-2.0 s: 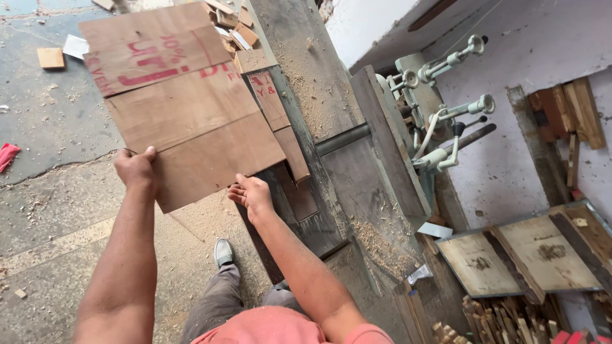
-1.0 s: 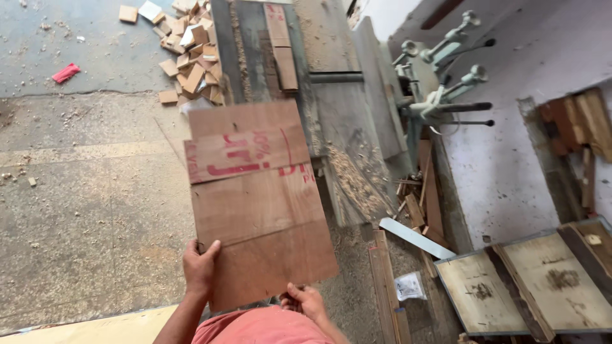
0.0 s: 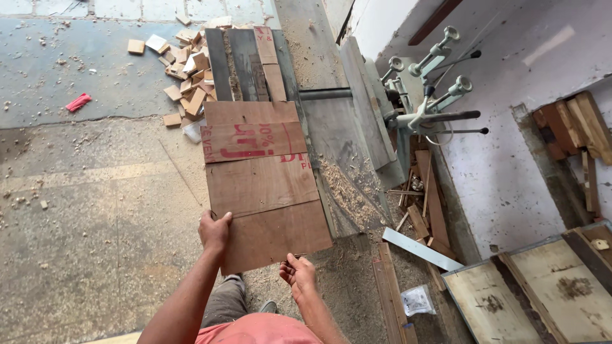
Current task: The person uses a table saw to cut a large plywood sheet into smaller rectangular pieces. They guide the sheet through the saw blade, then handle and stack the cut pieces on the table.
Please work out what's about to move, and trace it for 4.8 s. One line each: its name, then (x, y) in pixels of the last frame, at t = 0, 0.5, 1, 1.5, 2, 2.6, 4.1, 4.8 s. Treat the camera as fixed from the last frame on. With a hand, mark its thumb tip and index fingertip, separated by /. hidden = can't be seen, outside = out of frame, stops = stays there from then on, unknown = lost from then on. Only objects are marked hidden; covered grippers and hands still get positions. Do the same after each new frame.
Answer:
plywood panel with wooden batten: (264, 184) (255, 157) (253, 140) (247, 107) (240, 79) (233, 52) (179, 103) (229, 191)
left hand: (231, 210)/(217, 209) (222, 183)/(211, 184) (221, 163)/(210, 164) (216, 127)/(205, 129) (211, 99)/(202, 100) (206, 70)/(197, 70) (168, 152)/(161, 154) (203, 231)/(193, 213)
right hand: (290, 251)/(290, 258) (274, 231)/(270, 235) (262, 208)/(258, 216) (253, 171)/(251, 178) (246, 143)/(245, 149) (238, 113)/(236, 119) (248, 175)/(250, 170) (282, 207)/(281, 211)

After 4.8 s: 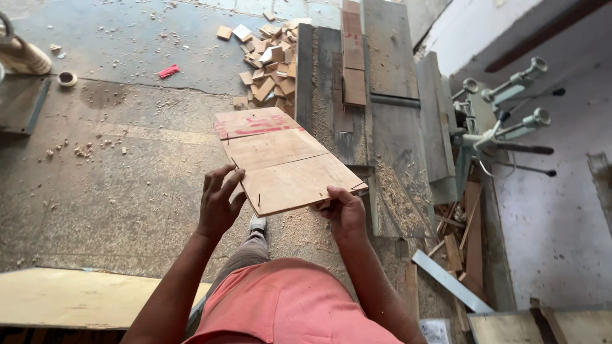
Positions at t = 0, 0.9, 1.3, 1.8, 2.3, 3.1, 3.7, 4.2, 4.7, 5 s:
plywood panel with wooden batten: (282, 158) (290, 115) (259, 123) (281, 158) (331, 209) (331, 180) (333, 159) (331, 132) (329, 109) (328, 99)
left hand: (245, 194)/(242, 170) (266, 181)/(266, 178) (144, 147)/(137, 144) (247, 74)/(243, 58) (300, 196)/(279, 182) (311, 215)/(310, 205) (314, 192)/(313, 183) (314, 161)/(311, 156) (312, 134)/(307, 131) (312, 124)/(307, 120)
right hand: (332, 189)/(329, 193) (299, 210)/(294, 203) (412, 178)/(445, 157) (351, 271)/(355, 269) (339, 316)/(341, 314) (322, 274)/(333, 267) (327, 248)/(336, 241) (325, 218)/(335, 214) (321, 193)/(330, 190) (317, 196)/(335, 195)

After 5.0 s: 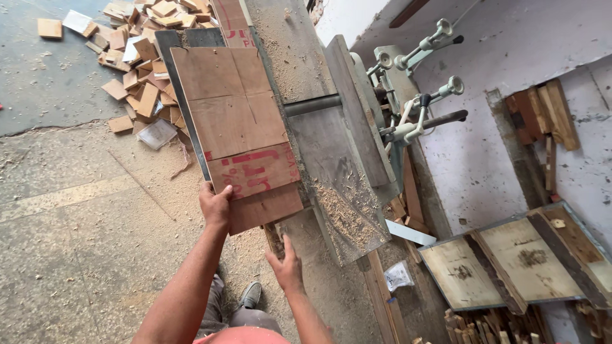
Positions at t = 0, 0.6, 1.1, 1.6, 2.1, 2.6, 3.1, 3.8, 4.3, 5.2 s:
plywood panel with wooden batten: (239, 137) (228, 111) (220, 87) (198, 60) (156, 23) (138, 83) (257, 155) (307, 205) (277, 245) (281, 217)
left hand: (232, 181)/(224, 177) (223, 153)/(214, 150) (214, 128)/(205, 126) (203, 102)/(194, 98) (159, 56)/(148, 50) (135, 148)/(126, 138) (241, 231)/(232, 223) (295, 258)/(281, 238) (281, 269)/(281, 254) (282, 247)/(267, 210)
right hand: (267, 252)/(284, 236) (296, 300)/(305, 293) (306, 292)/(312, 290) (292, 284)/(299, 284) (290, 285)/(297, 284) (316, 241)/(318, 230) (295, 290)/(286, 269) (330, 315)/(330, 299) (318, 340)/(326, 313) (297, 317)/(306, 302)

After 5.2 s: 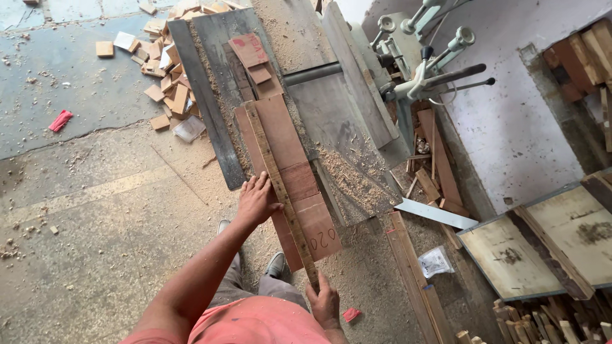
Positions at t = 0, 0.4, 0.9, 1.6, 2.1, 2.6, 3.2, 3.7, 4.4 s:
plywood panel with wooden batten: (285, 182) (282, 168) (273, 146) (257, 111) (248, 105) (245, 100) (225, 66) (218, 46) (209, 38)
plywood strip marked 020: hidden hidden hidden hidden hidden (266, 93) (255, 67) (251, 55) (252, 53)
left hand: (284, 208)/(268, 173) (281, 194)/(264, 160) (268, 176)/(256, 139) (251, 139)/(244, 100) (244, 129)/(238, 92) (241, 121)/(234, 84) (226, 93)/(222, 59) (220, 75)/(216, 37) (208, 62)/(209, 33)
right hand: (307, 284)/(317, 270) (304, 268)/(312, 257) (296, 242)/(304, 230) (282, 202)/(289, 195) (282, 209)/(300, 200) (283, 201)/(292, 196) (266, 168)/(275, 168) (258, 150)/(264, 149) (248, 149)/(252, 148)

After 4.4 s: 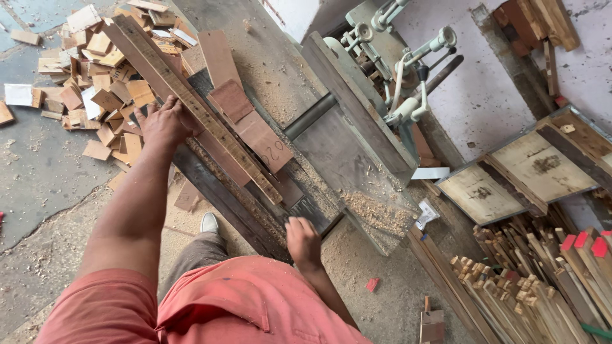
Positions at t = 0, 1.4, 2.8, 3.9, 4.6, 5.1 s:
plywood panel with wooden batten: (187, 105) (174, 212) (223, 237) (196, 221) (190, 299) (187, 313)
plywood strip marked 020: (237, 105) (237, 105) (237, 105) (237, 105) (237, 105) (226, 78)
short wooden batten offcut: hidden hidden hidden (283, 144) (260, 86) (280, 117)
left hand: (198, 135)/(183, 97) (141, 206)/(150, 194) (211, 249)/(205, 240) (184, 228)/(181, 227) (175, 338)/(167, 331) unknown
right hand: (288, 224)/(290, 220) (295, 244)/(297, 222) (316, 170)/(310, 161) (296, 142)/(292, 137) (274, 79)/(274, 77) (282, 108)/(282, 97)

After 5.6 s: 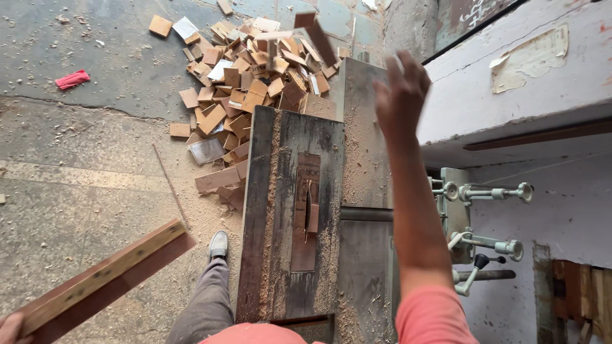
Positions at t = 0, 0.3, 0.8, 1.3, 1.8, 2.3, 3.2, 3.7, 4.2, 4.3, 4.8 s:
plywood panel with wooden batten: (91, 285) (143, 304) (240, 291) (249, 267) (246, 253) (247, 246) (249, 223) (249, 218) (214, 202) (204, 208) (248, 291)
small plywood and batten block: hidden hidden hidden hidden hidden hidden hidden (319, 220) (343, 201) (353, 192) hidden
left hand: (27, 319)/(35, 301) (122, 319)/(131, 298) (237, 290)/(236, 282) (243, 268)/(244, 259) (243, 253)/(244, 245) (244, 244)/(244, 237) (245, 222)/(247, 216) (247, 218)/(247, 213) (232, 197)/(227, 198) (221, 203)/(217, 202) (258, 293)/(262, 283)
right hand: (376, 84)/(384, 64) (341, 258)/(348, 234) (330, 295)/(331, 280) (326, 268)/(325, 256) (326, 256)/(326, 244) (327, 249)/(327, 235) (328, 227)/(328, 218) (329, 221)/(329, 213) (352, 201)/(355, 194) (368, 187)/(368, 183) (338, 274)/(336, 259)

